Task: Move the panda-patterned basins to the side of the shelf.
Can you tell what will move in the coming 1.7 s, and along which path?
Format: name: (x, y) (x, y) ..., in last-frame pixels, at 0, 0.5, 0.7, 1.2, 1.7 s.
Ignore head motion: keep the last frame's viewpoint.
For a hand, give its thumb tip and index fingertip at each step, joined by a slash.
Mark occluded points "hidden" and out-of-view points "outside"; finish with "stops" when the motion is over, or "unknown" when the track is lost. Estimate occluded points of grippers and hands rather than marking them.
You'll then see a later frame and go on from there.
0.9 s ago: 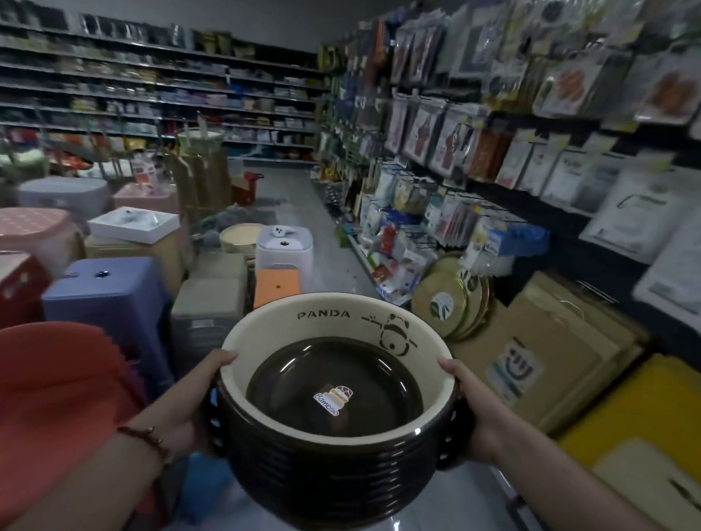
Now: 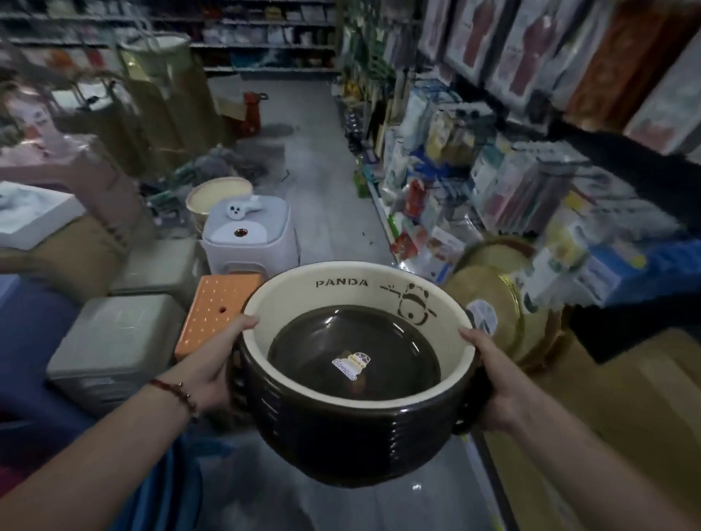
black panda-patterned basin: (357, 367) (359, 206) (361, 175) (323, 127) (266, 121)
left hand: (265, 319)/(277, 345) (309, 177)/(316, 199) (319, 149)/(324, 170) (282, 123)/(287, 143) (234, 128)/(243, 127)
right hand: (448, 327)/(431, 363) (405, 181)/(400, 218) (400, 156)/(396, 184) (341, 104)/(344, 126) (277, 105)/(282, 120)

